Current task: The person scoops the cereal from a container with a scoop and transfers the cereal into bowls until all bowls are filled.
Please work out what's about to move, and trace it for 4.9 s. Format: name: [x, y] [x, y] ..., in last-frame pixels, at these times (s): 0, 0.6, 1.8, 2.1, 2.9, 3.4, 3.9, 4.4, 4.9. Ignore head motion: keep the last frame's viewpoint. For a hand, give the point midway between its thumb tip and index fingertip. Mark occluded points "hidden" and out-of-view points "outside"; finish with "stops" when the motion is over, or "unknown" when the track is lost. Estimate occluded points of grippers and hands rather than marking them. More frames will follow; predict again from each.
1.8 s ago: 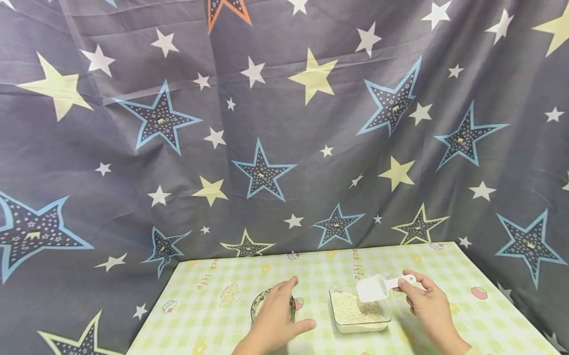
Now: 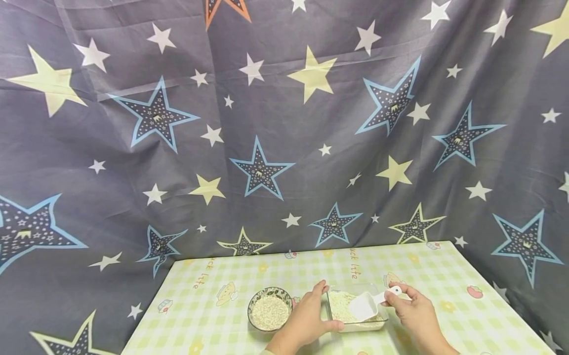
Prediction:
white plastic scoop: [369, 304] [363, 303] [370, 290] [366, 284] [304, 280] [293, 285] stops
left hand: [326, 299] [326, 299] [325, 297] [295, 291] [262, 302] [263, 304] stops
right hand: [378, 287] [372, 291] [385, 287] [379, 280] [317, 267] [303, 268] [293, 271] [287, 275] [291, 272]

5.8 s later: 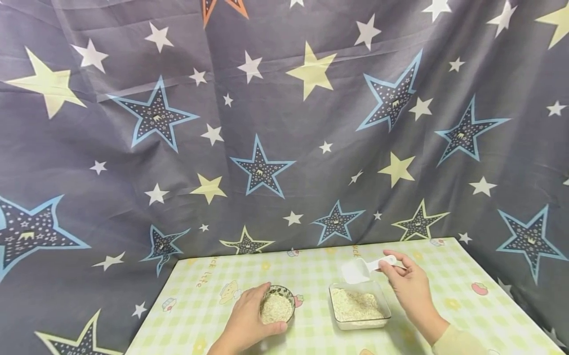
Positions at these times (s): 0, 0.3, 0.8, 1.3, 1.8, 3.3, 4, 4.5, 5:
white plastic scoop: [363, 269] [375, 275] [366, 282] [357, 283] [356, 288] [368, 290] [370, 285] [375, 283] [367, 278]
left hand: [274, 300] [307, 300] [331, 299] [332, 295] [330, 294] unknown
right hand: [371, 255] [382, 259] [370, 265] [358, 265] [355, 265] [375, 279] [383, 275] [386, 276] [377, 269]

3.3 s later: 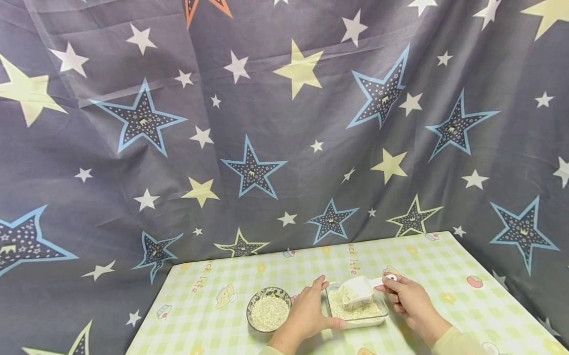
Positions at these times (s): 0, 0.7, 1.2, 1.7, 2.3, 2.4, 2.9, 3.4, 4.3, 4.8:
white plastic scoop: [364, 288] [366, 283] [370, 281] [362, 276] [322, 275] [316, 275] [288, 286] [279, 294] [279, 288] [317, 271]
right hand: [371, 277] [379, 273] [382, 273] [372, 267] [336, 262] [329, 263] [300, 269] [287, 272] [282, 281] [321, 261]

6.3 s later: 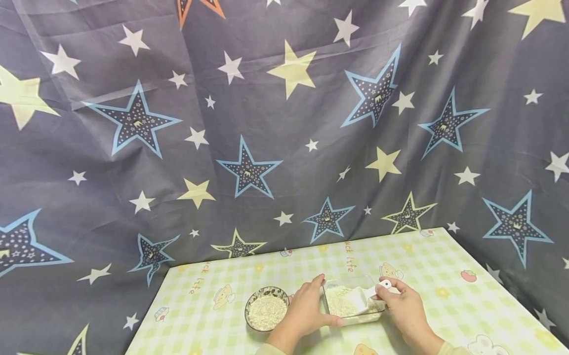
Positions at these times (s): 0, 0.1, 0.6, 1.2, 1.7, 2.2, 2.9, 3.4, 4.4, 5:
white plastic scoop: [362, 298] [359, 298] [365, 290] [364, 280] [344, 270] [300, 276] [277, 293] [280, 291] [285, 278] [320, 274]
left hand: [325, 295] [325, 295] [325, 295] [316, 291] [264, 299] stops
right hand: [369, 280] [368, 282] [377, 280] [378, 275] [357, 263] [313, 263] [288, 273] [285, 270] [286, 265] [333, 257]

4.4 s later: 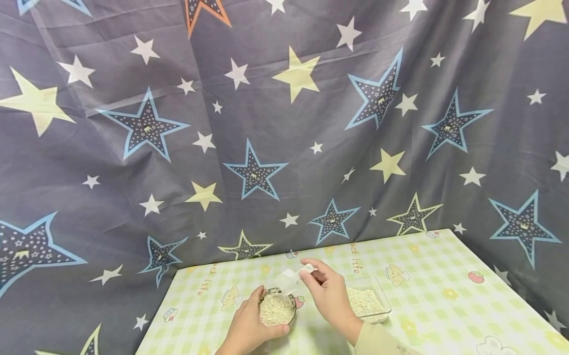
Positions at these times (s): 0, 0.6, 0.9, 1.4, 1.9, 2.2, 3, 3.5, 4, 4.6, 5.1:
white plastic scoop: [292, 278] [325, 274] [362, 273] [373, 276] [371, 280] [372, 284] [369, 285] [359, 289] [362, 298] [367, 292] [369, 289]
left hand: [268, 302] [268, 302] [271, 302] [318, 295] [327, 293] stops
right hand: [292, 266] [338, 257] [372, 256] [383, 260] [379, 263] [378, 265] [371, 266] [363, 269] [367, 279] [376, 278] [379, 278]

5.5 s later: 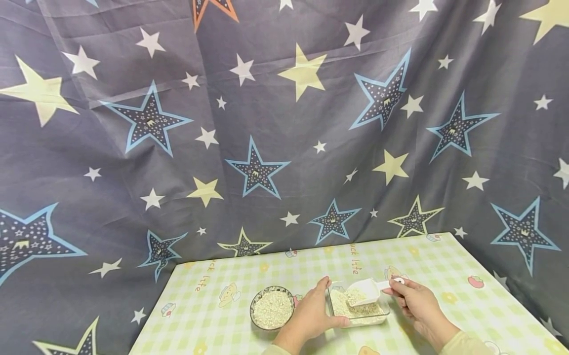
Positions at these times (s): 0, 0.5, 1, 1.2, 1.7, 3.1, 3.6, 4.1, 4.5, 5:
white plastic scoop: [368, 290] [370, 290] [372, 285] [370, 284] [353, 277] [288, 291] [285, 294] [284, 296] [290, 292] [290, 282]
left hand: [330, 295] [330, 294] [307, 291] [282, 293] [262, 302] stops
right hand: [379, 280] [380, 279] [382, 276] [382, 273] [365, 266] [300, 273] [294, 274] [289, 273] [293, 271] [286, 275]

